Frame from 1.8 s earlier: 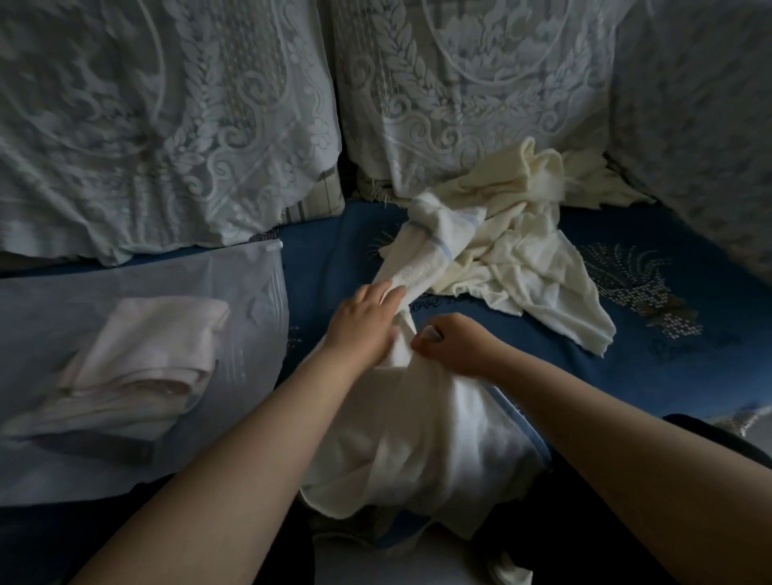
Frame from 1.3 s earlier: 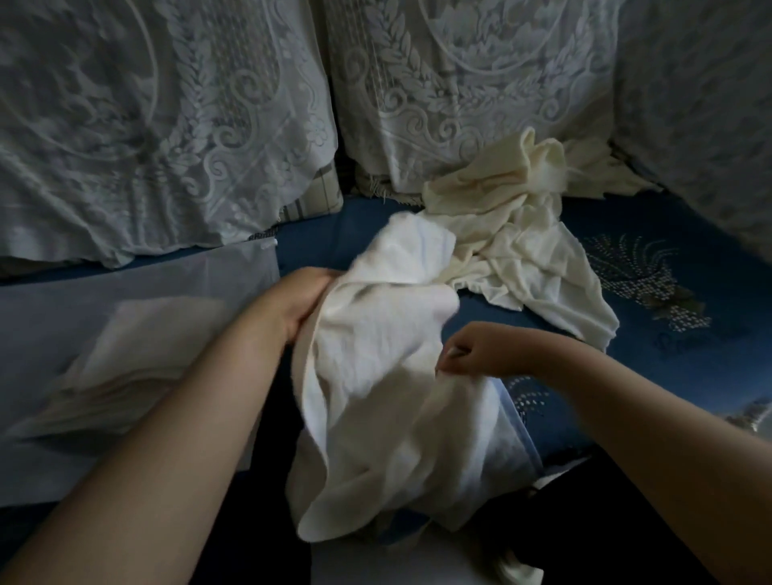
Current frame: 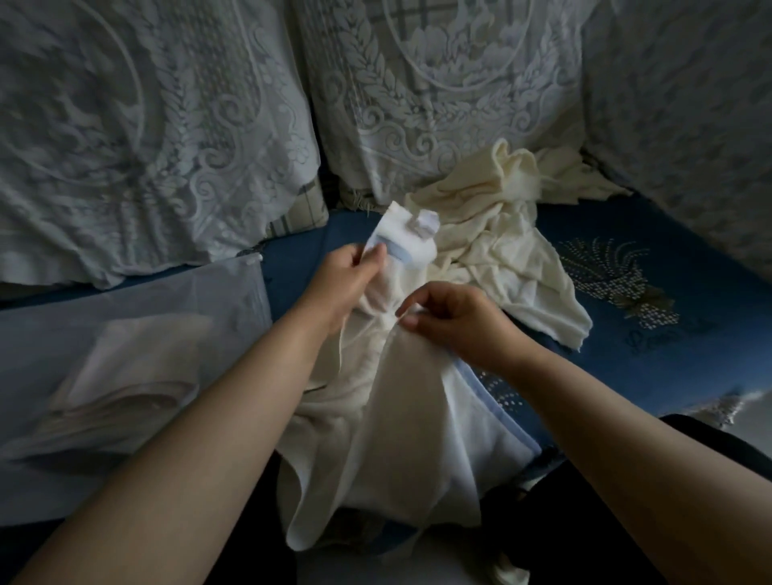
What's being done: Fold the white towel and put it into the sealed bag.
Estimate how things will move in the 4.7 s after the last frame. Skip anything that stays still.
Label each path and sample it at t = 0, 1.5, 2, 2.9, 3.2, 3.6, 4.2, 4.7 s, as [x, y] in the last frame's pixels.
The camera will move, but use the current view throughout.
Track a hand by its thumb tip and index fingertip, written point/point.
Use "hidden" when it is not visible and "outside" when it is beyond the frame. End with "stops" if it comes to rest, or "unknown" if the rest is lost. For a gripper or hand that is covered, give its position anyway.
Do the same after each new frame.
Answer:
white towel with blue stripes: [392, 398] [444, 377] [369, 352] [399, 261] [420, 396] [420, 351] [423, 357] [388, 358]
left hand: [383, 250]/[388, 264] [237, 379]/[260, 377] [77, 189]/[80, 248] [211, 272]/[208, 281] [260, 428]/[258, 439] [267, 313]/[269, 306] [306, 376]/[272, 350] [370, 298]/[330, 272]
right hand: [399, 320]/[398, 317] [610, 166]/[596, 194] [723, 127]/[700, 130] [645, 138]/[633, 155] [595, 332]/[584, 342] [565, 247]/[563, 250] [540, 324]/[569, 320] [375, 295]/[387, 299]

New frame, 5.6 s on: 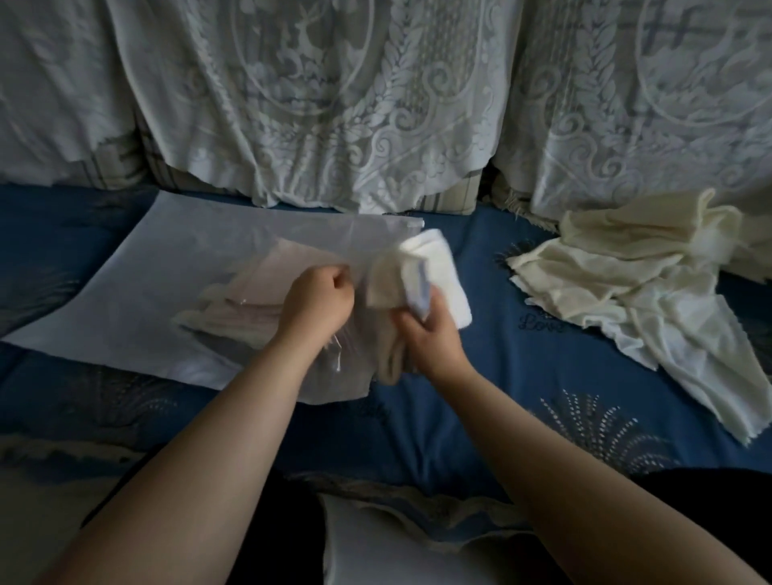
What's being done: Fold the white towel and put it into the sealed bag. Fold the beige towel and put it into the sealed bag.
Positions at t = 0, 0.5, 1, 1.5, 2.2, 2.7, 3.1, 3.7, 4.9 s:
white towel with blue stripes: [416, 289] [389, 310] [378, 301] [273, 276] [311, 301] stops
beige towel: [627, 253] [627, 253] [627, 253] [627, 253] [627, 253] [629, 251] [603, 273] [625, 345] [568, 342]
translucent zip bag: [229, 296] [234, 290] [238, 291] [230, 294] [247, 300] stops
left hand: [343, 272]/[350, 279] [368, 290]/[370, 285] [363, 297]/[395, 264] [329, 282]/[351, 241] [464, 283]/[467, 247] [519, 286]/[525, 272] [519, 302]/[514, 257] [535, 370]/[541, 340] [524, 397]/[517, 382]
right hand: [403, 309]/[404, 281] [360, 356]/[355, 348] [382, 331]/[374, 299] [328, 318]/[324, 305] [542, 318]/[537, 300] [580, 292]/[587, 295] [561, 286]/[550, 275] [675, 312]/[652, 329] [737, 287]/[729, 285]

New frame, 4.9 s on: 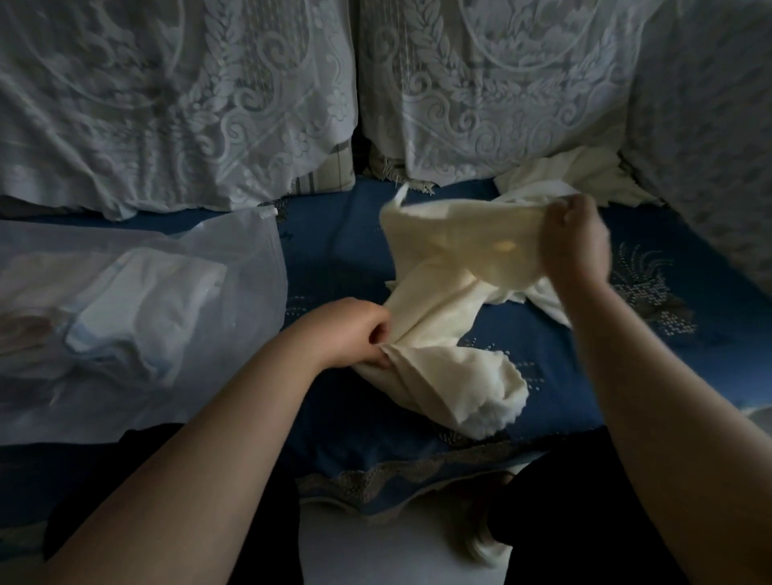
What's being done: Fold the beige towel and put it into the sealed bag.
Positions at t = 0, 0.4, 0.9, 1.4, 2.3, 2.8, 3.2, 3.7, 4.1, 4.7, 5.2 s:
beige towel: [446, 296] [461, 296] [467, 311] [440, 332] [442, 328] [420, 274] [421, 244] [458, 332] [415, 453] [441, 264] [423, 366]
left hand: [391, 358]/[382, 346] [371, 343]/[389, 352] [404, 325]/[423, 298] [338, 292]/[348, 278] [341, 283]/[343, 287] [217, 133]/[220, 148] [125, 22]/[123, 22] [164, 127]/[188, 144] [236, 226]/[203, 227] [300, 344]/[293, 338] [331, 333]/[312, 326]
right hand: [556, 213]/[554, 212] [389, 403]/[418, 364] [490, 354]/[461, 358] [519, 359]/[509, 356] [535, 321]/[528, 310] [612, 195]/[628, 202] [769, 40]/[763, 58] [749, 186]/[691, 188] [666, 219]/[705, 248] [586, 323]/[573, 311] [393, 384]/[400, 380]

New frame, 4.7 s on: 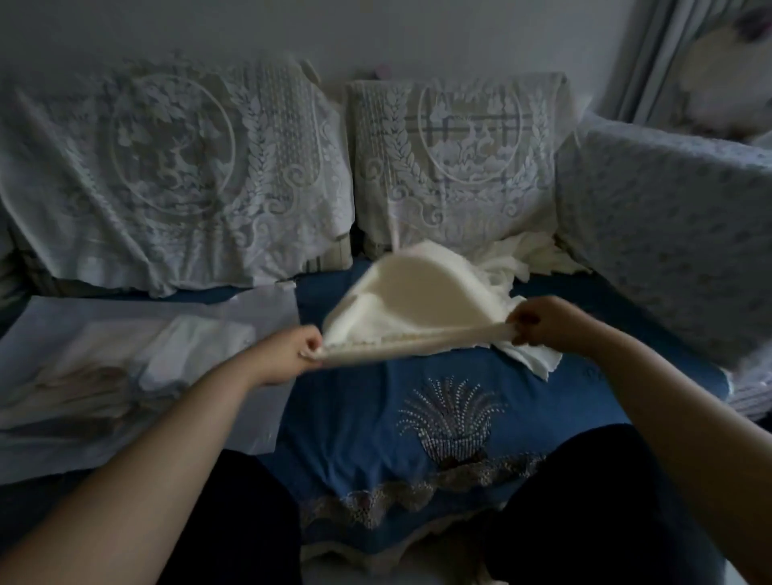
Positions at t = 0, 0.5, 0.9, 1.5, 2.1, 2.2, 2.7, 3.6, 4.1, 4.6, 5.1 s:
beige towel: [416, 308] [411, 391] [418, 378] [413, 384] [414, 376] [414, 381] [411, 393] [411, 309] [358, 353] [394, 357] [313, 340]
translucent zip bag: [139, 374] [139, 374] [139, 374] [139, 374] [139, 374] [139, 374] [139, 374] [139, 374] [139, 374] [139, 374] [123, 389]
left hand: [322, 371]/[318, 365] [339, 373]/[323, 369] [347, 327]/[353, 329] [344, 338]/[323, 355] [338, 282]/[338, 280] [335, 291]/[328, 271] [349, 384]/[329, 391] [318, 286]/[311, 267] [334, 320]/[325, 291] [314, 337]/[295, 312] [253, 334]/[254, 333]
right hand: [519, 347]/[511, 340] [389, 400]/[394, 400] [367, 444]/[365, 432] [363, 443]/[365, 432] [364, 441]/[365, 433] [367, 433]/[365, 428] [470, 378]/[496, 377] [500, 268]/[505, 244] [392, 306]/[387, 320] [416, 346]/[445, 353] [319, 325]/[334, 326]

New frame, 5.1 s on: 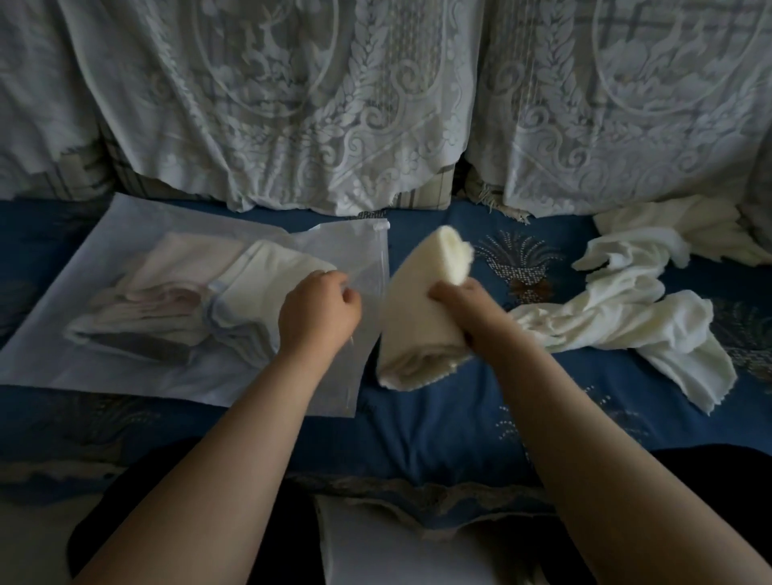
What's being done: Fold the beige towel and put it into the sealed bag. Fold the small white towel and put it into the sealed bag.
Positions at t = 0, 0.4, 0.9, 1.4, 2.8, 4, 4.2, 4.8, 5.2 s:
beige towel: [425, 314] [339, 315] [290, 256] [309, 279] [386, 369] stops
small white towel: [651, 332] [651, 332] [651, 332] [651, 332] [651, 332] [519, 363] [518, 332] [458, 285] [508, 187]
translucent zip bag: [199, 308] [202, 302] [201, 296] [202, 303] [217, 308] stops
left hand: [345, 286]/[345, 283] [317, 261]/[319, 251] [308, 264]/[318, 250] [289, 275]/[298, 255] [413, 287]/[401, 254] [535, 413]/[520, 390] [504, 351]/[487, 332] [419, 114]/[415, 137] [416, 177]/[426, 169]
right hand: [428, 290]/[439, 289] [337, 325]/[347, 304] [323, 264]/[313, 270] [345, 301]/[372, 291] [483, 339]/[481, 318] [615, 278]/[592, 290] [682, 248]/[661, 257] [710, 129]/[694, 133] outside

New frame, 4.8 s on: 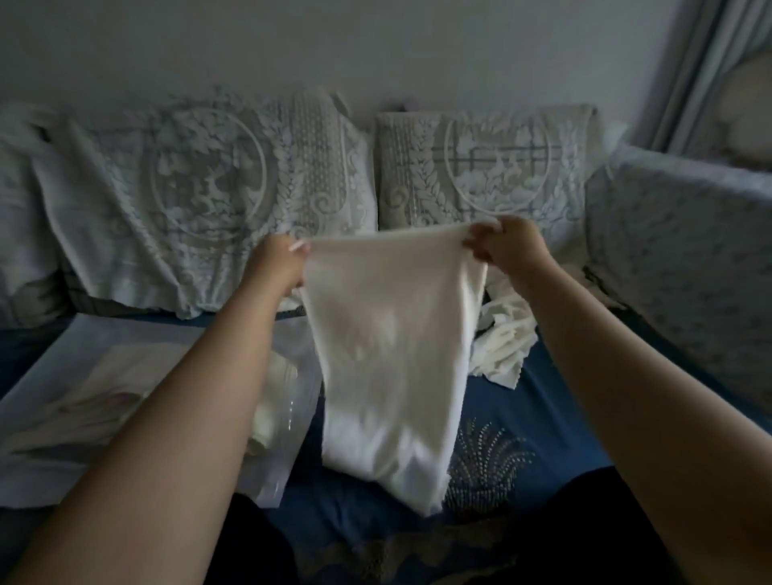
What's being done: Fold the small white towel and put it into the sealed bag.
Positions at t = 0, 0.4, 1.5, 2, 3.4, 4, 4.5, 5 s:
small white towel: [388, 356] [408, 274] [412, 435] [414, 393] [270, 359] [258, 374] [220, 369] [220, 368]
translucent zip bag: [145, 404] [145, 404] [145, 404] [145, 404] [144, 395] [147, 397] [133, 396] [133, 394]
left hand: [307, 239]/[309, 252] [305, 279]/[307, 275] [360, 432]/[333, 408] [336, 376]/[334, 392] [233, 340]/[240, 349] [239, 353]/[244, 341] [195, 350]/[206, 346] [204, 343]/[217, 339]
right hand: [475, 234]/[474, 236] [493, 246]/[500, 255] [454, 417]/[490, 402] [481, 368]/[489, 361] [255, 397]/[248, 389] [252, 420]/[245, 384] [204, 415]/[210, 399] [216, 402]/[200, 397]

